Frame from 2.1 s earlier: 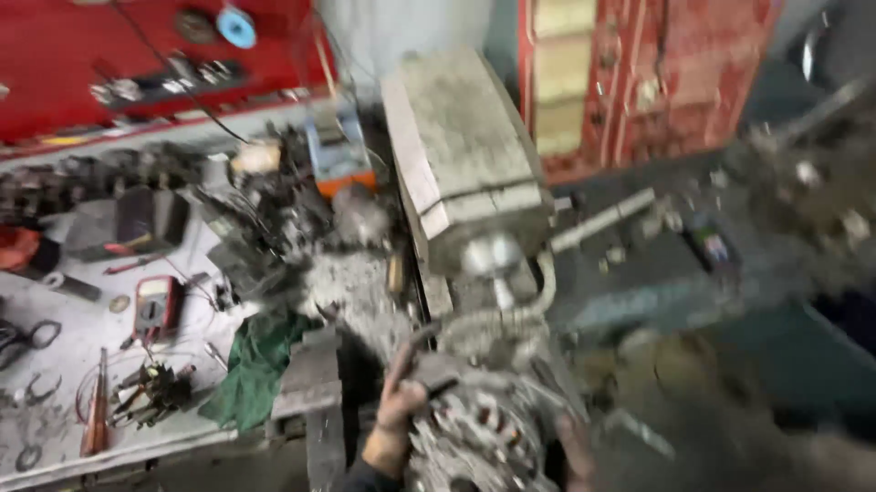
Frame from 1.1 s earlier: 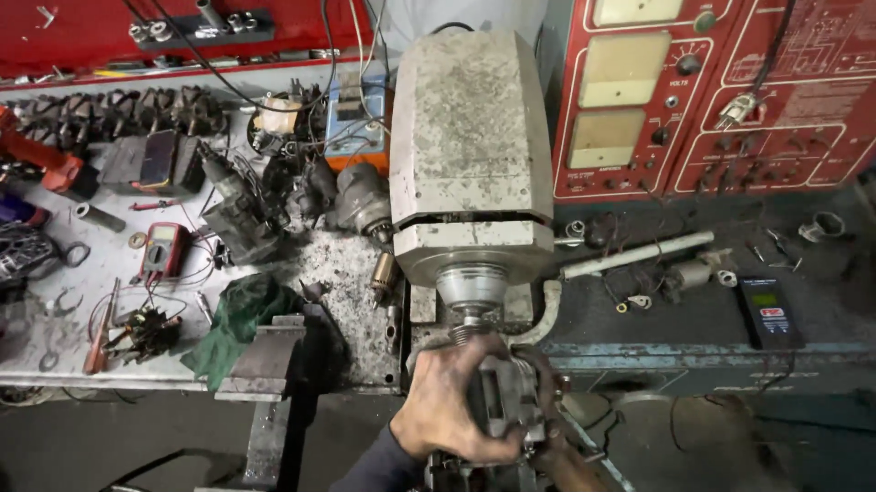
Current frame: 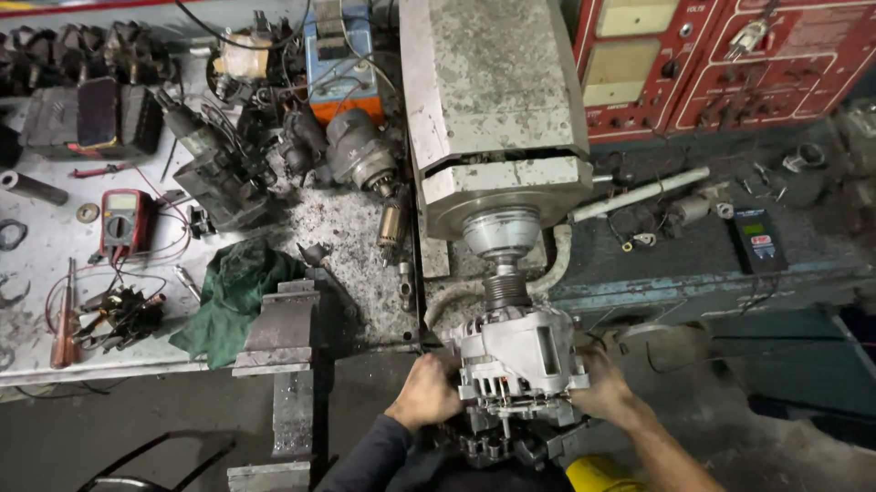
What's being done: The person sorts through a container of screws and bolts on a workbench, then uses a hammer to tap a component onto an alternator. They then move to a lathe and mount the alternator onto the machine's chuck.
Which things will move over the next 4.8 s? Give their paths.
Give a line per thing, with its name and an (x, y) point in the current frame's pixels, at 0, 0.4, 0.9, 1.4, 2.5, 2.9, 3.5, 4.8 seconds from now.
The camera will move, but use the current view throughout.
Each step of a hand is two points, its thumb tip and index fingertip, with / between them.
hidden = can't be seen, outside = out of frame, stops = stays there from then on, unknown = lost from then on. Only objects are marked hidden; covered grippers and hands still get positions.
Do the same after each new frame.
silver alternator: (517, 358) (516, 357) (514, 350) (534, 340) stops
roller chain clamp with black star knob: (501, 447) (501, 447) (501, 447) (501, 447) (501, 447) (501, 447) (501, 447) outside
left hand: (459, 389)/(462, 361) (447, 388)/(457, 354) (508, 289)/(509, 281) (477, 267)/(469, 265) (470, 398)/(457, 352) (463, 377)/(470, 341) (471, 397)/(452, 363) outside/(460, 453)
right hand: (565, 390)/(578, 349) (563, 385)/(567, 354) (554, 387)/(563, 354) (585, 342)/(591, 306) (565, 382)/(577, 337) (559, 369)/(570, 341) (571, 422)/(579, 392) outside/(504, 482)

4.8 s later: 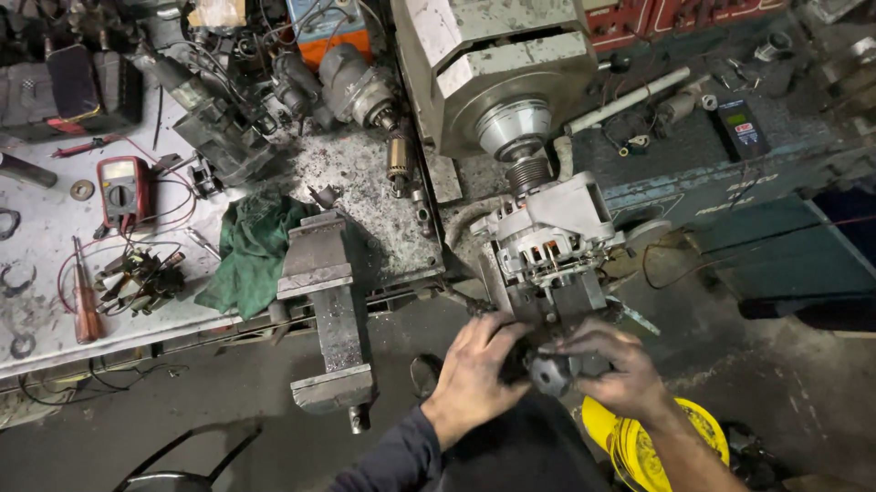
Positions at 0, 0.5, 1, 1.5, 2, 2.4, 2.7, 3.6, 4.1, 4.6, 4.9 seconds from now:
roller chain clamp with black star knob: (537, 366) (585, 367) (624, 298) (643, 259) (652, 242) (659, 241) (635, 253) (621, 253) (618, 249) (638, 234) (633, 228)
left hand: (524, 384)/(525, 326) (569, 384)/(558, 345) (539, 305)/(526, 271) (581, 295)/(558, 254) (618, 285)/(586, 239) (647, 261)/(631, 234) (589, 294)/(559, 254) (571, 301)/(559, 250) (558, 295)/(547, 264) (569, 283)/(568, 244) (566, 282)/(563, 246)
right hand: (573, 381)/(565, 353) (596, 393)/(597, 332) (662, 327)/(680, 278) (668, 275)/(694, 231) (672, 273)/(686, 211) (666, 267)/(687, 209) (679, 261)/(688, 211) (667, 264)/(675, 221) (668, 260)/(672, 218) (717, 253)/(699, 178) (717, 241)/(700, 170)

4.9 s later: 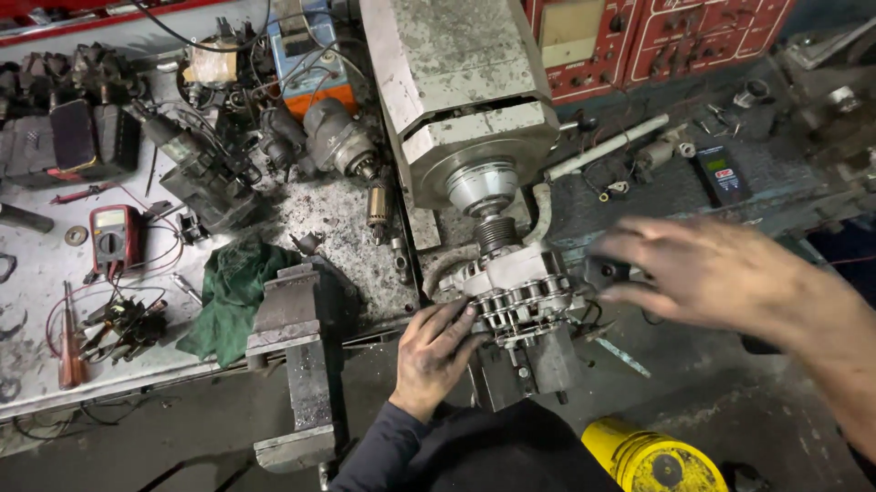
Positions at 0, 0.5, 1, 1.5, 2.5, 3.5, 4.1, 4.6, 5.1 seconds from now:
roller chain clamp with black star knob: (539, 290) (550, 308) (550, 308) (580, 319) (579, 301) (579, 290) (579, 288) (565, 285) (566, 284)
left hand: (481, 341)/(472, 307) (455, 305)/(444, 278) (463, 310)/(449, 280) (505, 323)/(495, 331) (519, 362)/(497, 322) (518, 355)/(495, 320) (523, 353)/(499, 319) (529, 363)/(489, 321) (530, 358)/(487, 322)
right hand: (602, 307)/(593, 237) (594, 272)/(579, 250) (594, 255)/(577, 246) (633, 336)/(618, 280) (649, 313)/(639, 241) (646, 319)/(665, 240) (643, 306)/(702, 267) (649, 320)/(657, 245) (650, 326)/(641, 249)

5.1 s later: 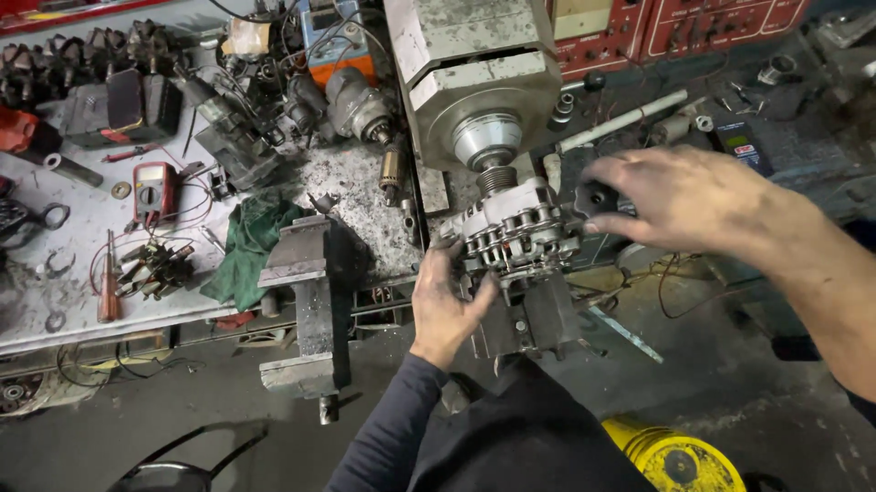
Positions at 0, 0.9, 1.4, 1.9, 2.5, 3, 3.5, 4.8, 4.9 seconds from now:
roller chain clamp with black star knob: (534, 220) (535, 230) (533, 229) (538, 227) (551, 252) (545, 239) (545, 212) (555, 192) (557, 198)
left hand: (492, 278)/(457, 246) (509, 276)/(458, 253) (478, 226)/(463, 240) (471, 226)/(460, 242) (459, 232)/(452, 212) (483, 212)/(473, 217) (490, 208)/(478, 224) stops
right hand: (594, 235)/(593, 173) (595, 240)/(603, 184) (589, 243)/(571, 188) (584, 222)/(606, 174) (594, 228)/(579, 205) (604, 182)/(574, 160) (599, 209)/(640, 171) (600, 190)/(654, 162) (612, 213)/(620, 158)

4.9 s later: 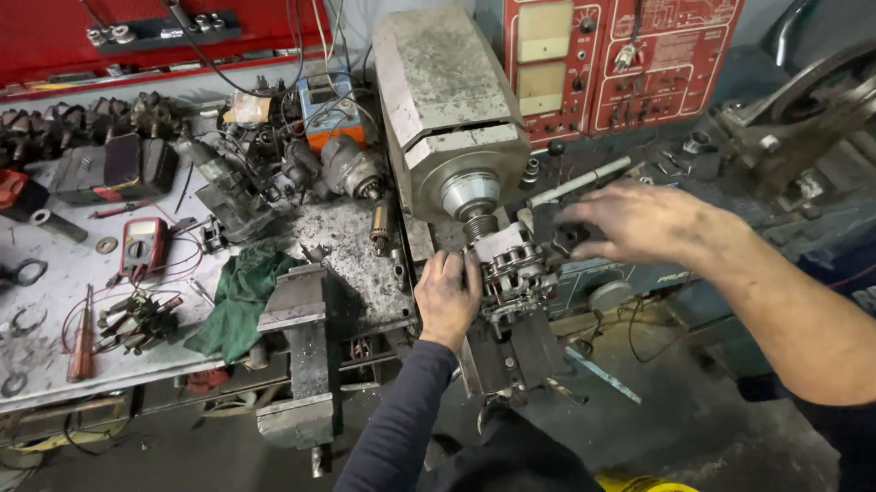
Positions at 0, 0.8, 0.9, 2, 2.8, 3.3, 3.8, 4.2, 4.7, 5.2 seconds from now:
left hand: (471, 259)/(460, 267) (468, 259)/(459, 268) (468, 259)/(459, 269) (464, 263)/(455, 272) (466, 265)/(456, 276) (449, 286)/(432, 270) (445, 289)/(439, 280) (475, 276)/(464, 275) (472, 280)/(460, 284) (470, 277)/(459, 284)
right hand: (567, 253)/(571, 215) (566, 264)/(566, 214) (555, 264)/(589, 231) (564, 254)/(580, 223) (562, 254)/(578, 231) (586, 264)/(580, 249) (565, 297)/(557, 283) (587, 248)/(561, 228) (578, 264)/(580, 239) (554, 267)/(586, 243)

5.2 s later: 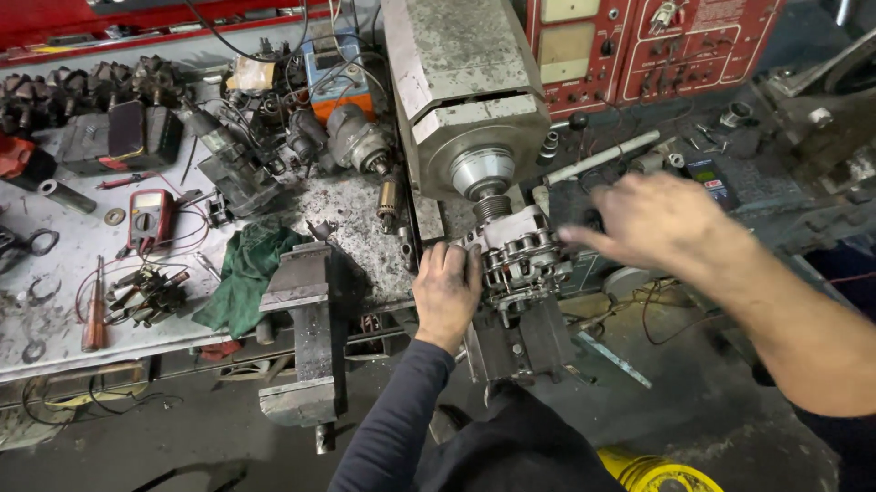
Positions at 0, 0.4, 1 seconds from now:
right hand: (566, 242)/(604, 212) (569, 249)/(621, 229) (591, 267)/(576, 215)

